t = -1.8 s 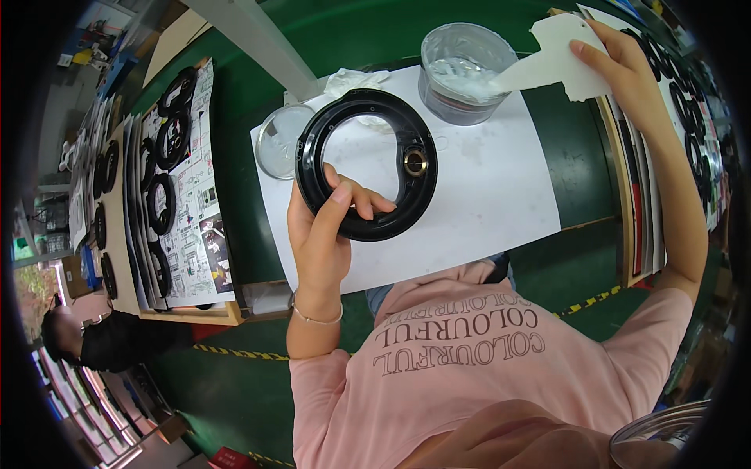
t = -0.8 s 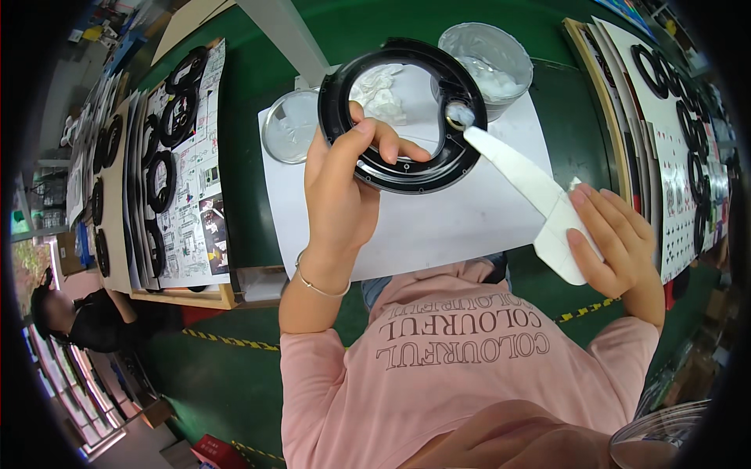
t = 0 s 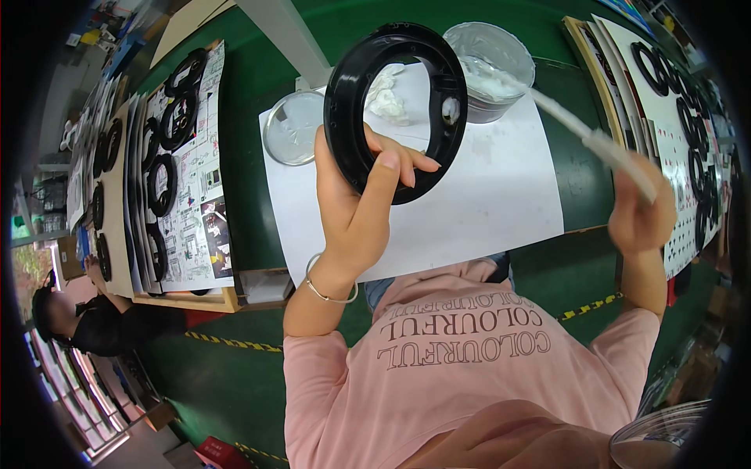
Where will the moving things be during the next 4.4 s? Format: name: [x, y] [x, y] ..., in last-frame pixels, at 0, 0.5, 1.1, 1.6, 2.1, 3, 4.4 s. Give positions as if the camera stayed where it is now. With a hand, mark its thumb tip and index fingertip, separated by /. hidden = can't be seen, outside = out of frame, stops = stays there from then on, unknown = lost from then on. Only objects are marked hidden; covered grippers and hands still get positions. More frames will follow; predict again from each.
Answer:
white plastic spatula: [590, 138] [540, 144] [543, 149] [545, 141] [559, 81] [574, 83] [537, 150]
black plastic ring with brass insert: [395, 114] [385, 116] [387, 114] [391, 111] [376, 106] [378, 104] [405, 95]
left hand: [392, 150]/[377, 139] [382, 157]/[366, 148] [386, 155]/[369, 148] [396, 159]/[378, 153] [369, 149]/[355, 140] [373, 148]/[357, 140] [403, 137]/[387, 126]
right hand: [614, 173]/[622, 156] [597, 167]/[587, 153] [594, 176]/[587, 161] [585, 165]/[581, 146] [592, 108]/[590, 91] [589, 77]/[583, 51] [575, 184]/[572, 162]

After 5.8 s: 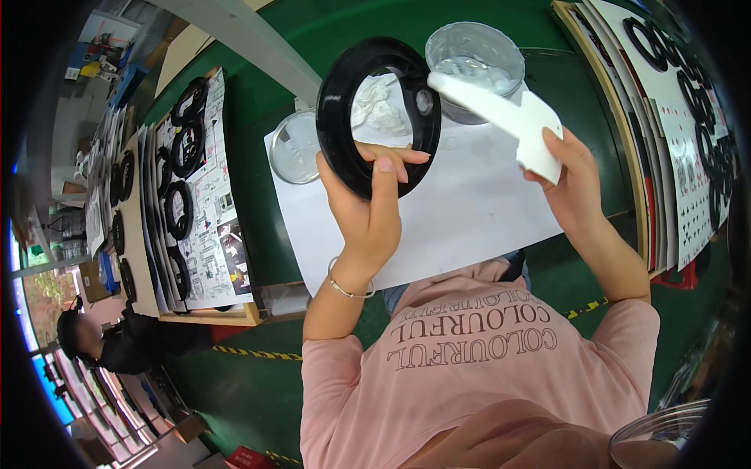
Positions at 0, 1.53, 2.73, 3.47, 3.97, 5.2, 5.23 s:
white plastic spatula: [514, 120] [527, 164] [539, 162] [572, 42] [522, 54] [553, 57] [569, 59]
black plastic ring with brass insert: [378, 120] [395, 130] [411, 125] [695, 151] [678, 125] hidden hidden
left hand: [384, 156]/[368, 149] [383, 163]/[372, 155] [394, 161]/[380, 155] [579, 130]/[564, 110] [682, 116]/[681, 125] [167, 221]/[165, 216] [170, 221]/[168, 214]
right hand: [558, 128]/[540, 115] [568, 200]/[561, 188] [574, 195]/[576, 182] [584, 70]/[583, 66] [549, 83]/[543, 72] [587, 50]/[585, 31] [590, 47]/[589, 29]

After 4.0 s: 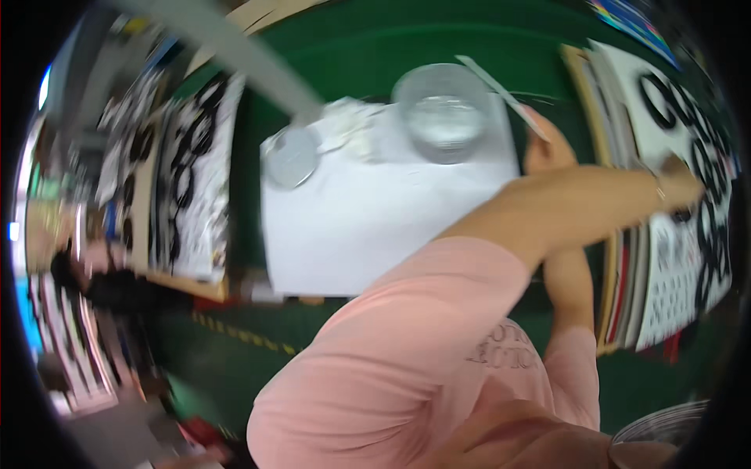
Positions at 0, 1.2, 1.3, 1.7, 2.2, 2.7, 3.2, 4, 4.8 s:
white plastic spatula: [507, 98] [515, 107] [531, 110] [538, 92] [531, 107] [536, 177] [469, 257] [466, 233] [476, 222]
black plastic ring with brass insert: [678, 188] hidden hidden hidden [647, 189] stops
black plastic ring with brass insert: [183, 185] [180, 201] [183, 194] [290, 236] [306, 232] [358, 206] [376, 194] [350, 184] [342, 178]
left hand: [684, 179]/[680, 189] [170, 200]/[169, 195] [172, 201]/[172, 194] [270, 245]/[274, 222] [275, 230]/[289, 217] [320, 203]/[329, 191] [339, 188]/[351, 178] [337, 206]/[330, 177] [338, 209]/[322, 182]
right hand: [530, 131]/[527, 119] [547, 101]/[554, 79] [551, 98]/[559, 77] [551, 71]/[553, 54] [550, 85]/[554, 72] [563, 196]/[562, 162] [511, 288]/[506, 292] [502, 261]/[503, 247] [515, 241]/[517, 226]

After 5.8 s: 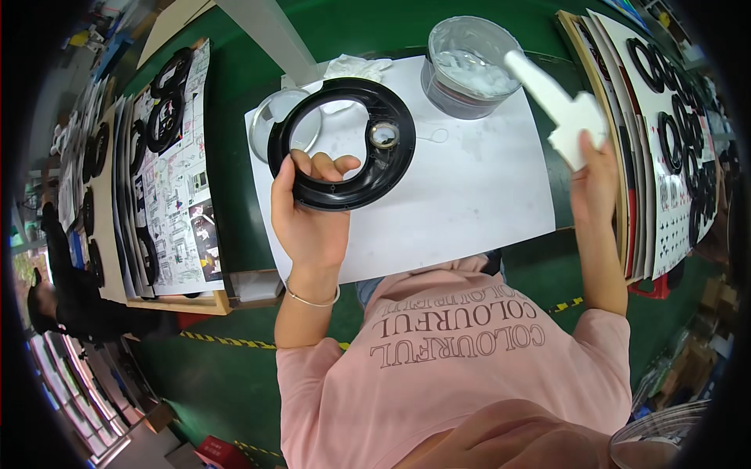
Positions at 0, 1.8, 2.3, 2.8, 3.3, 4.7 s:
white plastic spatula: [563, 111] [510, 171] [518, 119] [565, 132] [580, 79] [530, 186]
black plastic ring with brass insert: [341, 144] [363, 136] [361, 133] [351, 133] [371, 176] [393, 151]
left hand: [286, 163]/[304, 175] [359, 178]/[357, 165] [361, 174]/[357, 166] [325, 170]/[330, 161] [375, 207]/[366, 204] [321, 164]/[356, 146]
right hand: [583, 142]/[579, 129] [549, 201]/[549, 187] [559, 133]/[549, 115] [596, 158]/[583, 146] [602, 87]/[598, 58] [571, 210]/[572, 209]

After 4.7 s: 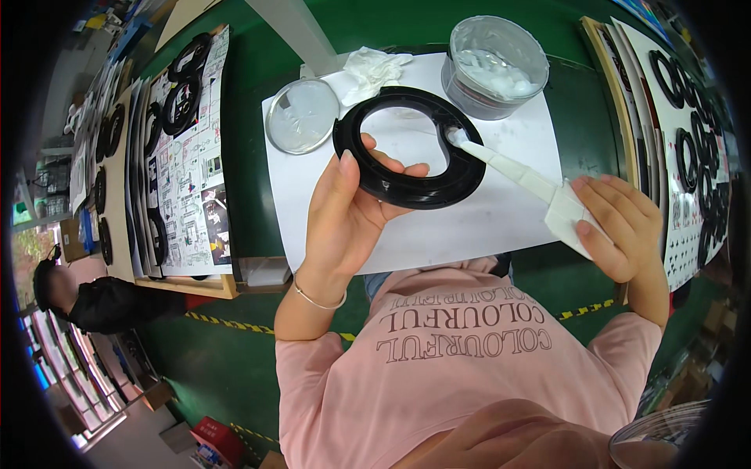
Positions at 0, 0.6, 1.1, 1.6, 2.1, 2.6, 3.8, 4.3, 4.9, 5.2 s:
white plastic spatula: [544, 193] [545, 175] [534, 147] [559, 135] [545, 162] [534, 168] [548, 115] [589, 136] [629, 131] [587, 175]
black plastic ring with brass insert: [410, 148] [405, 145] [408, 142] [385, 144] [404, 142] [408, 144] [394, 142] [398, 135] [460, 122] [468, 107]
left hand: [336, 156]/[372, 140] [383, 204]/[387, 159] [414, 223]/[403, 173] [361, 211]/[365, 164] [397, 221]/[391, 174] [408, 231]/[399, 184] [392, 221]/[384, 178] [339, 197]/[361, 153] [379, 185]/[407, 123] [427, 177]/[431, 116]
right hand: [583, 220]/[584, 220] [590, 202]/[589, 189] [576, 151]/[573, 120] [586, 175]/[575, 160] [584, 196]/[591, 181] [576, 196]/[572, 179] [577, 137]/[569, 115] [614, 167]/[608, 151] [650, 166]/[673, 166] [613, 202]/[629, 200]

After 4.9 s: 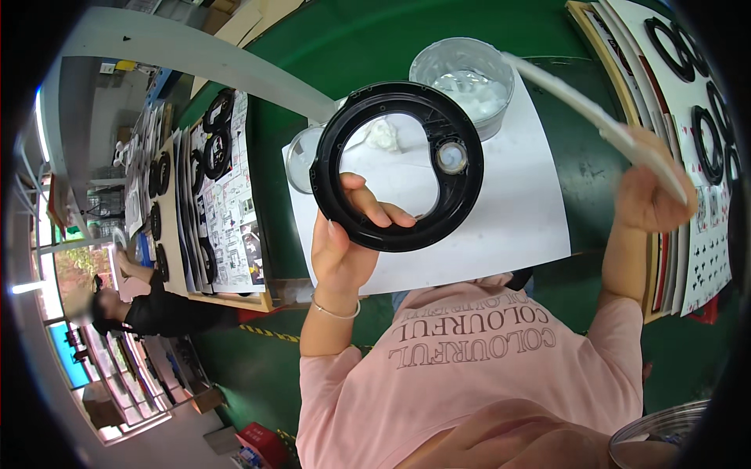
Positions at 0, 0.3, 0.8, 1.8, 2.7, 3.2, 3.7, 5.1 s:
white plastic spatula: [608, 127] [553, 190] [534, 190] [527, 86] [592, 60] [585, 69] [523, 70] [501, 201]
black plastic ring with brass insert: [397, 166] [408, 146] [408, 152] [713, 227] hidden hidden hidden [651, 243]
black plastic ring with brass insert: [216, 154] [216, 154] [216, 154] hidden [207, 162] [209, 167] [302, 229] [377, 183]
left hand: [322, 233]/[356, 175] [357, 224]/[374, 166] [387, 235]/[392, 174] [721, 216]/[718, 211] [206, 153]/[202, 158] [208, 171]/[213, 166] [306, 245]/[294, 235] [349, 193]/[355, 184]
right hand: [641, 164]/[668, 158] [591, 216]/[603, 214] [575, 221]/[582, 215] [551, 102]/[557, 98] [625, 89]/[641, 84] [628, 86]/[640, 59] [546, 49]/[503, 11] [557, 240]/[545, 207]

